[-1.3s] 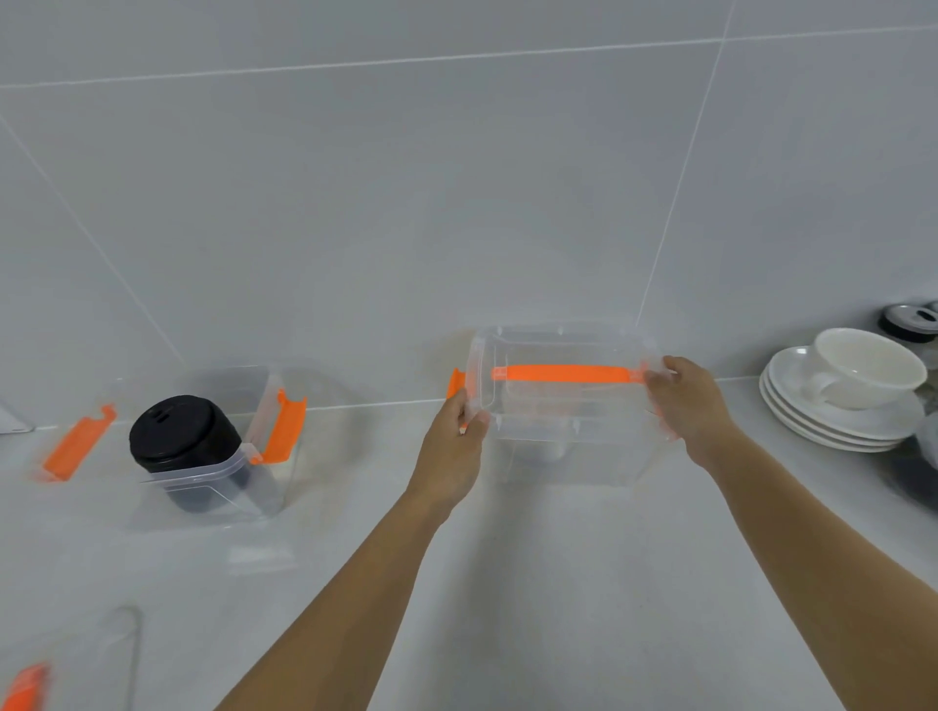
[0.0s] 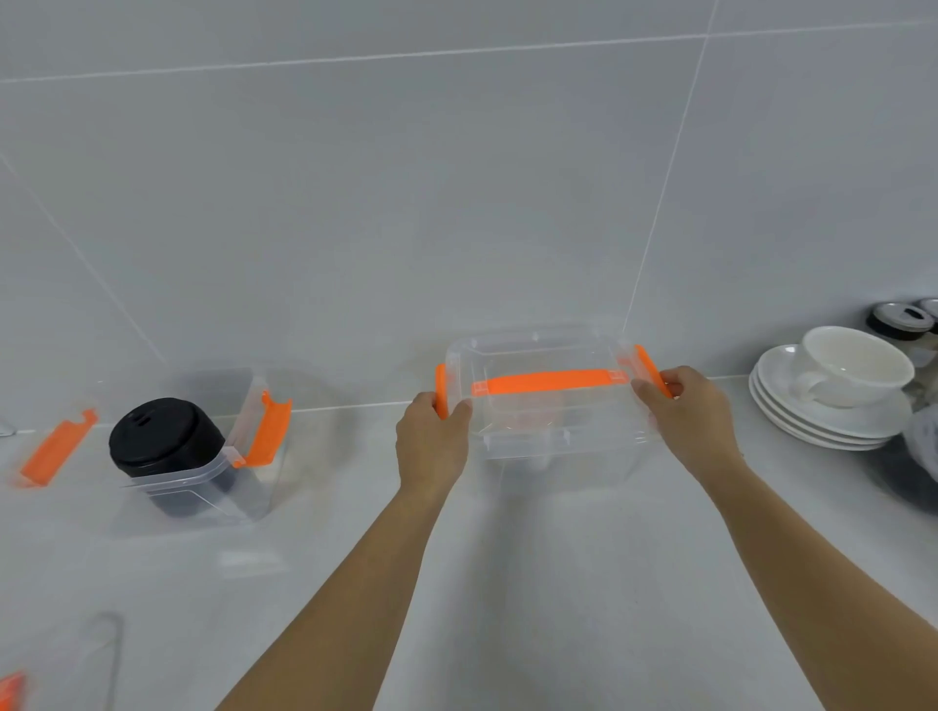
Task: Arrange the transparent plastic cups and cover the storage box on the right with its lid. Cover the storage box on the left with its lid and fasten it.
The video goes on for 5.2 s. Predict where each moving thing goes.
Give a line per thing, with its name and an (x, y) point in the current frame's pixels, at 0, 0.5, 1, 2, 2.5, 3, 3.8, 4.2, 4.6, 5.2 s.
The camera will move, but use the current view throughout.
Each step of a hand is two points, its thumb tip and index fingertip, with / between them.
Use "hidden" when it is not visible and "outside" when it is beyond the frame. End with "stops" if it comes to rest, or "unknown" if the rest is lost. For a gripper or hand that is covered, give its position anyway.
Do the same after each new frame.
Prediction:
clear box lid with orange handle: (47, 674) (47, 674) (47, 674) (47, 674) (47, 674) (47, 674) outside outside outside outside
left hand: (462, 396)/(457, 409) (454, 396)/(454, 424) (463, 395)/(457, 411) outside outside outside outside outside outside outside
right hand: (638, 376)/(646, 388) (647, 373)/(643, 385) (642, 370)/(651, 406) (239, 532)/(306, 392) outside/(27, 548) outside/(64, 624) outside/(85, 658) outside/(110, 565) outside/(76, 593) (77, 518)/(88, 486)

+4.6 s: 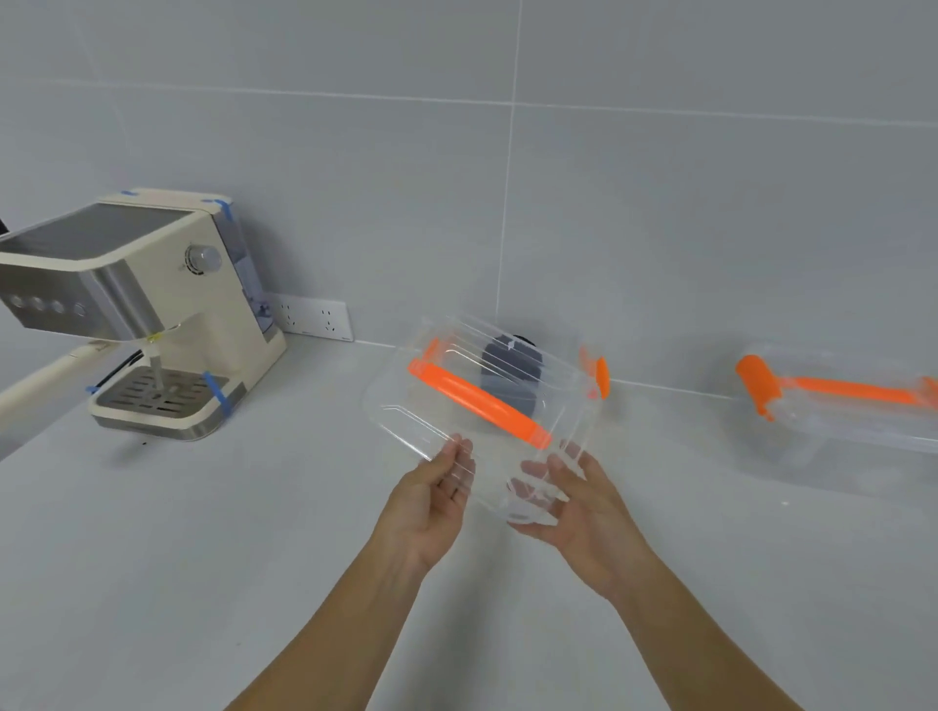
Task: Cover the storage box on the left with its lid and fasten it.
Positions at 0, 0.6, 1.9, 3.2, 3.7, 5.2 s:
clear box lid with orange handle: (481, 410) (518, 375) (515, 344) (516, 347) (517, 344) (522, 339)
left hand: (461, 446)/(468, 441) (421, 345)/(424, 350) (451, 346)/(458, 327) (451, 335)/(425, 323) (450, 345)/(441, 343) (486, 271)/(457, 248)
right hand: (544, 456)/(543, 439) (593, 385)/(592, 368) (576, 347)/(574, 351) (574, 349)/(612, 345) (583, 358)/(589, 368) (645, 350)/(647, 358)

